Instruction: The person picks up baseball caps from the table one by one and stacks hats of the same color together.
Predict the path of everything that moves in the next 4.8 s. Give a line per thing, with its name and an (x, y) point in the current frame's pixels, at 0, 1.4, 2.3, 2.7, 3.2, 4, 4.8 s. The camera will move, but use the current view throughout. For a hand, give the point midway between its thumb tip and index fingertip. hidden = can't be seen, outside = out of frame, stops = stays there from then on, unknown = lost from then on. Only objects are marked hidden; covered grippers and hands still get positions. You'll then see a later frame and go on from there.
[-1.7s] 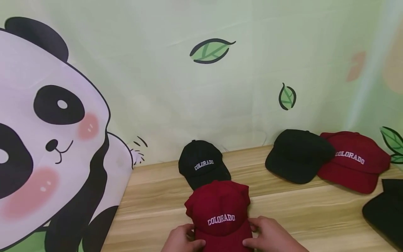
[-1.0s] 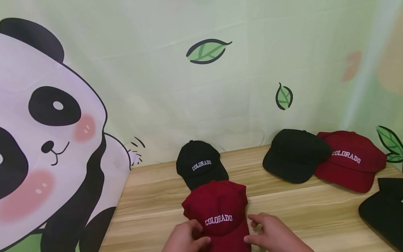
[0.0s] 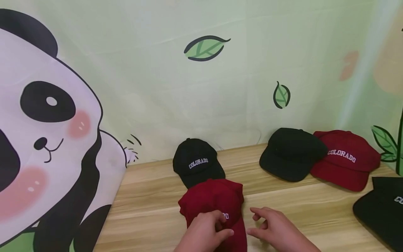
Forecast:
left hand: (226, 220) (254, 214) (260, 206) (263, 203) (267, 200) (269, 196) (274, 193)
right hand: (242, 213) (259, 204) (267, 200) (270, 199) (275, 198) (283, 195) (291, 190)

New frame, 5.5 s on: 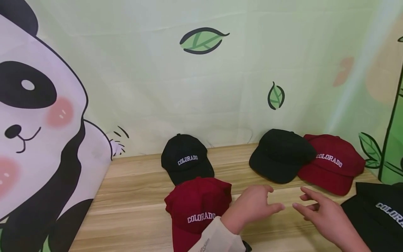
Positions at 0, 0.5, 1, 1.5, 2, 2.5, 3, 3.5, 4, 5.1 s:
left hand: (270, 193) (273, 190) (278, 185) (280, 183) (284, 182) (289, 183) (291, 181) (289, 178) (290, 176) (301, 179)
right hand: (287, 189) (291, 189) (293, 189) (295, 189) (297, 186) (302, 182) (305, 182) (309, 181) (315, 178) (321, 174)

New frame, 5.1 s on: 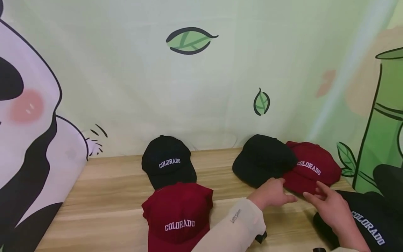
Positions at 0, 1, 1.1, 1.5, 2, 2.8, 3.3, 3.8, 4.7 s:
red COLORADO baseball cap: (310, 168) (310, 168) (310, 168) (310, 168) (310, 168) (310, 167) (309, 166) (307, 167) (318, 160)
left hand: (282, 185) (285, 184) (285, 184) (286, 183) (288, 182) (288, 176) (288, 169) (281, 164) (285, 162)
right hand: (301, 181) (302, 178) (302, 178) (302, 179) (303, 178) (306, 178) (308, 177) (315, 173) (322, 168)

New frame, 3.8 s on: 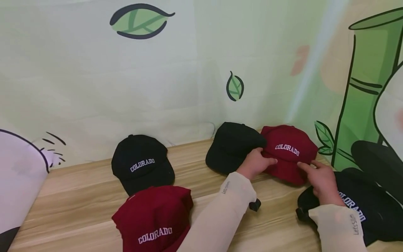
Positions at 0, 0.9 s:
red COLORADO baseball cap: (288, 153) (297, 145)

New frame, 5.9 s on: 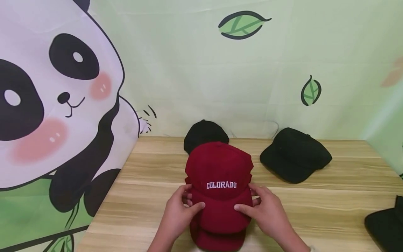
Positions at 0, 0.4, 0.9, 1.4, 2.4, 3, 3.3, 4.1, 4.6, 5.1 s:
red COLORADO baseball cap: (220, 185) (219, 199) (218, 204) (212, 207) stops
left hand: (197, 189) (197, 199) (195, 207) (192, 212) (189, 210) (184, 191) (179, 174) (178, 152) (183, 151) (188, 151)
right hand: (236, 189) (233, 202) (230, 209) (226, 213) (227, 213) (231, 202) (234, 189) (238, 162) (237, 160) (234, 157)

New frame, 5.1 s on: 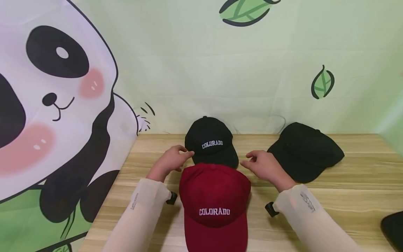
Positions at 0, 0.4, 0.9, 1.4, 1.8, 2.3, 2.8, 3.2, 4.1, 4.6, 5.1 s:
black COLORADO baseball cap: (211, 141) (211, 141) (210, 142) (211, 142) (211, 142) (208, 141) (209, 138) (209, 130) (213, 113) (225, 116) (244, 128)
left hand: (189, 150) (193, 152) (194, 153) (193, 153) (193, 152) (191, 150) (191, 148) (190, 138) (189, 123) (198, 126) (213, 138)
right hand: (238, 156) (237, 155) (233, 154) (230, 153) (229, 150) (228, 150) (226, 150) (226, 139) (232, 126) (246, 130) (264, 145)

